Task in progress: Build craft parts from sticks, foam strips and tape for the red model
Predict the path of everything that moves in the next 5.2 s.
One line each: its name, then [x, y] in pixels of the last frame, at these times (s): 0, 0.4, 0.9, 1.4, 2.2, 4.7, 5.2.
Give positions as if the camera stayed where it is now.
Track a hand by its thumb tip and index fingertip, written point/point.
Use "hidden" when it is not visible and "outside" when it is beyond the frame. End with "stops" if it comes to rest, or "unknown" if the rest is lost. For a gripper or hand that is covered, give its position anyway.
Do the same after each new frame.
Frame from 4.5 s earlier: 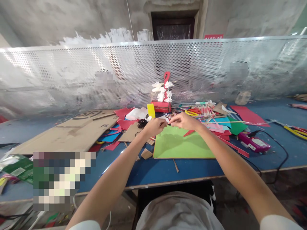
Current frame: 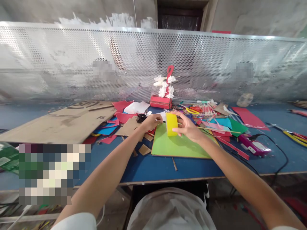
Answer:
yellow tape roll: [171, 125] [172, 125] [175, 116] [178, 113] [179, 112] hidden [161, 112]
long thin wooden stick: [198, 127] [198, 127] [199, 129] [200, 129] [200, 129] [203, 130] [204, 131]
left hand: [161, 121]/[161, 123] [161, 121]/[162, 124] [162, 123]/[164, 125] [163, 124]/[164, 126] [164, 124]/[165, 127] stops
right hand: [173, 131]/[171, 114] [173, 123]/[173, 114] [177, 118]/[180, 106] [181, 112]/[178, 112] [178, 118]/[180, 111] unknown

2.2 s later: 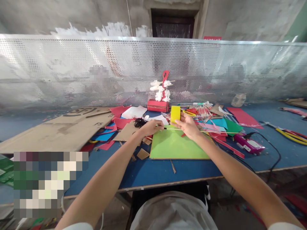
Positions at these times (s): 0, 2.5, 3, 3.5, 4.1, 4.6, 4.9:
yellow tape roll: [176, 115] hidden [158, 116] stops

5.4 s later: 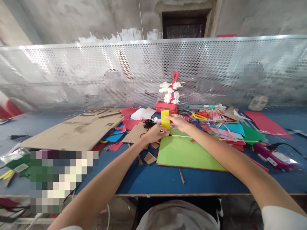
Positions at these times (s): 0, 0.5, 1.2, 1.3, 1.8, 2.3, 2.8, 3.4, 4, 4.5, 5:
right hand: [163, 117]/[164, 119] [165, 127]/[161, 120] [163, 121]/[163, 119] [164, 124]/[162, 119] [163, 119]/[163, 116] [164, 125]/[161, 116] [164, 121]/[163, 116] [163, 117]/[166, 118] [162, 124]/[164, 118] [163, 118]/[166, 118] [164, 126]/[165, 120]

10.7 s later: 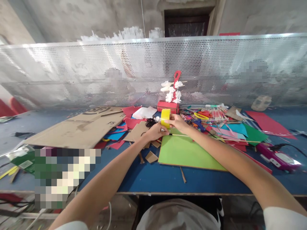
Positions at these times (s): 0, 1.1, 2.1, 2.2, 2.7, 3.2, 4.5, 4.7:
right hand: [164, 121]/[165, 119] [164, 122]/[162, 112] [164, 117]/[166, 114] [164, 116]/[166, 116] stops

